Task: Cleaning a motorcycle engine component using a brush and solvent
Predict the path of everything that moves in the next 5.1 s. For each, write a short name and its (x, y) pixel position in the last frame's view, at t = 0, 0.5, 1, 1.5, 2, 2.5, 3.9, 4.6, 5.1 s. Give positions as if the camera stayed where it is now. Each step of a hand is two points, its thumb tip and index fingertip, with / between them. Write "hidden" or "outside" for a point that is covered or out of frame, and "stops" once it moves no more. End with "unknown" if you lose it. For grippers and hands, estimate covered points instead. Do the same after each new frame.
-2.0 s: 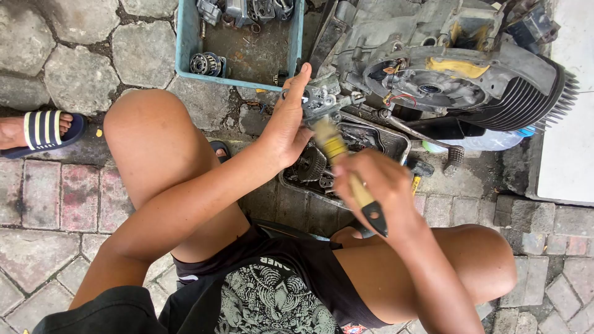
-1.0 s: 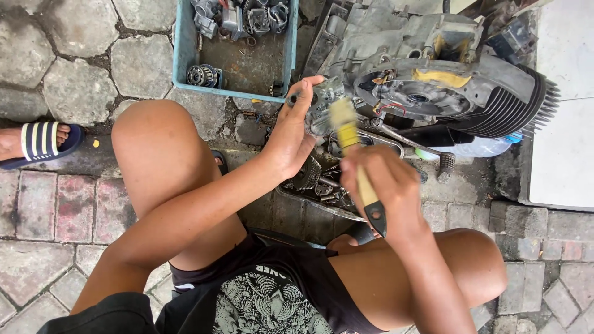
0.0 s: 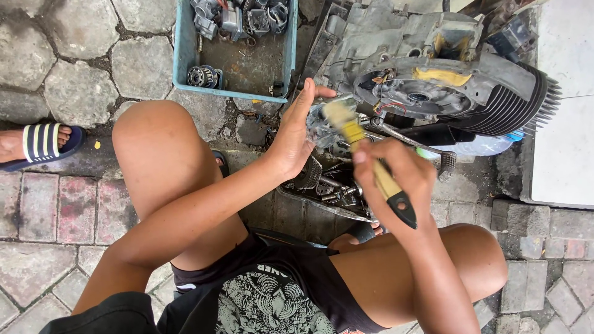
paintbrush with wooden, black-tipped handle: (371, 162) (365, 174) (364, 177) (368, 178) (346, 184) (361, 177) (363, 179) (401, 182) (407, 195)
grey metal carburetor body: (329, 122) (328, 124) (327, 125) (321, 126) (314, 122) (314, 121) (323, 152) (339, 181) (334, 173)
left hand: (303, 85)/(328, 95) (290, 86)/(327, 101) (292, 89)/(326, 103) (277, 85)/(323, 101) (283, 81)/(314, 97) (290, 85)/(313, 98) (308, 99)/(335, 129) (332, 180)/(348, 173) (327, 197)/(349, 132)
right hand: (364, 154)/(361, 156) (353, 165)/(355, 167) (350, 173)/(349, 173) (356, 177)/(354, 168) (330, 180)/(332, 182) (344, 176)/(347, 171) (347, 168)/(347, 172) (382, 162)/(380, 186) (382, 178)/(383, 203)

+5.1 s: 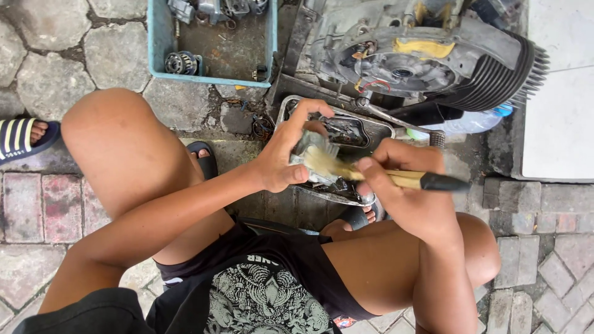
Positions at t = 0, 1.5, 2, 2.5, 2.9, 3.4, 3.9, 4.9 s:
paintbrush with wooden, black-tipped handle: (388, 176) (389, 170) (390, 171) (396, 175) (408, 162) (397, 167) (383, 185) (365, 160)
grey metal carburetor body: (314, 158) (303, 162) (302, 157) (298, 148) (291, 143) (292, 135) (287, 136) (283, 126)
left hand: (305, 182)/(329, 115) (274, 155)/(325, 118) (280, 141)/(325, 123) (270, 125)/(319, 117) (253, 72)/(315, 113) (257, 68)/(316, 109) (276, 77)/(315, 120) (284, 87)/(316, 101)
right hand: (362, 160)/(364, 186) (358, 153)/(372, 177) (366, 164)/(368, 168) (370, 167)/(373, 172) (403, 149)/(395, 157) (377, 158)/(377, 153) (361, 172)/(364, 169) (350, 145)/(352, 149)

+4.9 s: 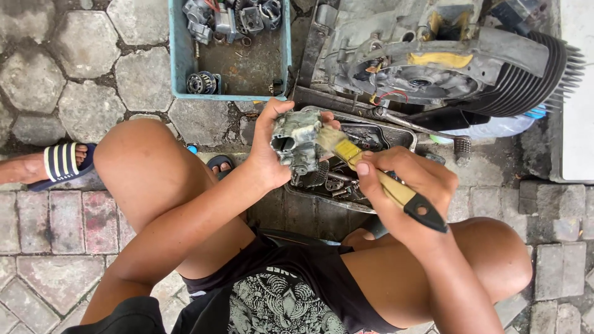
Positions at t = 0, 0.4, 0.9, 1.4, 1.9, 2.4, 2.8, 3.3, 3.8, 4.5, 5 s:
paintbrush with wooden, black-tipped handle: (381, 178) (360, 188) (363, 190) (360, 185) (357, 181) (345, 180) (328, 190) (338, 199) (372, 206) (336, 177) (337, 179)
grey metal carburetor body: (297, 141) (298, 141) (301, 139) (300, 138) (299, 137) (296, 129) (294, 124) (289, 121) (289, 126) (288, 121) (294, 120)
left hand: (296, 103)/(330, 114) (292, 110)/(329, 123) (292, 109)/(330, 120) (290, 110)/(325, 116) (287, 109)/(319, 117) (272, 110)/(285, 114) (274, 104)/(291, 110) (266, 98)/(288, 103) (269, 98)/(296, 103) (262, 100)/(301, 86) (272, 100)/(309, 83)
right hand: (364, 163)/(366, 166) (335, 178)/(338, 176) (336, 179)/(341, 176) (332, 171)/(333, 178) (329, 168)/(331, 176) (324, 166)/(330, 175) (310, 183)/(313, 183) (318, 192)/(313, 189) (355, 179)/(341, 180) (314, 158)/(314, 177) (318, 158)/(311, 171)

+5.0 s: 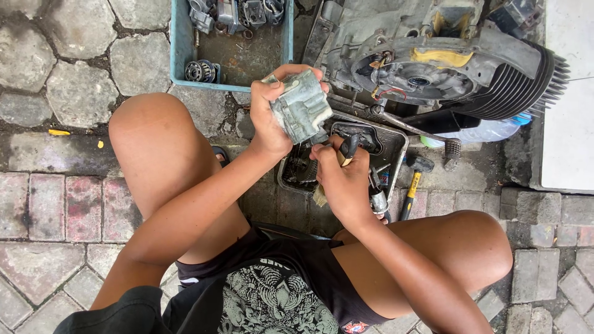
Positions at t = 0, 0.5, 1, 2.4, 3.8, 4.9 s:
paintbrush with wooden, black-tipped handle: (338, 169) (339, 163) (362, 172) (398, 132) (380, 123) (365, 167)
grey metal carburetor body: (300, 107) (303, 100) (237, 47) (264, 74) (278, 84) (299, 116)
small dark carburetor screw fitting: (319, 138) (322, 133) (337, 142) (384, 106) hidden hidden
left hand: (280, 85)/(316, 71) (278, 78)/(311, 66) (203, 26)/(242, 15) (241, 50)/(269, 48) (254, 61)/(285, 60) (289, 77)/(328, 96)
right hand: (319, 147)/(312, 159) (324, 142)/(336, 154) (342, 150)/(336, 159) (390, 102)/(392, 105) (380, 99)/(388, 102) (348, 170)/(342, 156)

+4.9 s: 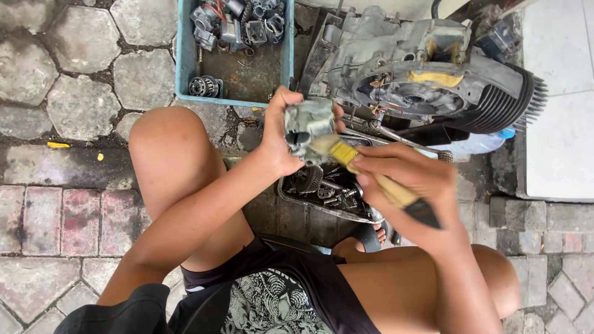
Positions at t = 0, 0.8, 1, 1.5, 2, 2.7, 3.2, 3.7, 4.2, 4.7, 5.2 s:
paintbrush with wooden, black-tipped handle: (376, 176) (391, 164) (396, 166) (393, 181) (372, 181) (344, 175) (332, 178) (345, 178) (349, 175) (349, 169) (341, 173)
grey metal carburetor body: (309, 130) (312, 127) (315, 132) (313, 130) (302, 118) (303, 102) (306, 99) (306, 98) (311, 96) stops
left hand: (300, 94)/(335, 111) (302, 93)/(335, 108) (308, 95)/(342, 113) (308, 97)/(338, 114) (288, 93)/(321, 101) (276, 88)/(303, 90) (280, 85)/(307, 86) (289, 79)/(308, 85) (292, 76)/(308, 81) (292, 81)/(305, 84) (296, 74)/(304, 83)
right hand: (360, 179)/(354, 166) (377, 153)/(370, 148) (381, 158)/(376, 155) (376, 174)/(370, 175) (358, 185)/(351, 178) (334, 174)/(334, 167) (323, 173)/(321, 165) (334, 169)/(331, 160) (334, 169)/(334, 156) (337, 164)/(334, 155) (329, 168)/(327, 166)

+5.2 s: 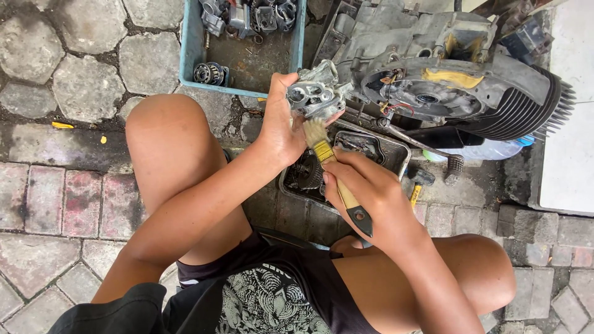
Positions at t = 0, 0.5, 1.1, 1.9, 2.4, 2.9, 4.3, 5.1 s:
paintbrush with wooden, black-tipped handle: (338, 178) (338, 173) (340, 169) (371, 169) (364, 169) (379, 165) (400, 181) (393, 172)
grey metal carburetor body: (318, 92) (325, 91) (334, 98) (335, 90) (334, 87) (337, 92) (327, 129) (326, 124)
left hand: (299, 69)/(309, 78) (300, 74)/(321, 91) (305, 74)/(323, 80) (317, 81)/(317, 71) (314, 84)/(314, 81) (315, 83)/(319, 83) (310, 69)/(366, 113) (328, 80)/(330, 86)
right hand: (326, 172)/(324, 170) (325, 168)/(323, 160) (328, 168)/(326, 162) (363, 165)/(362, 146) (352, 172)/(351, 152) (368, 170)/(364, 155) (382, 169)/(378, 161) (380, 159)/(373, 155)

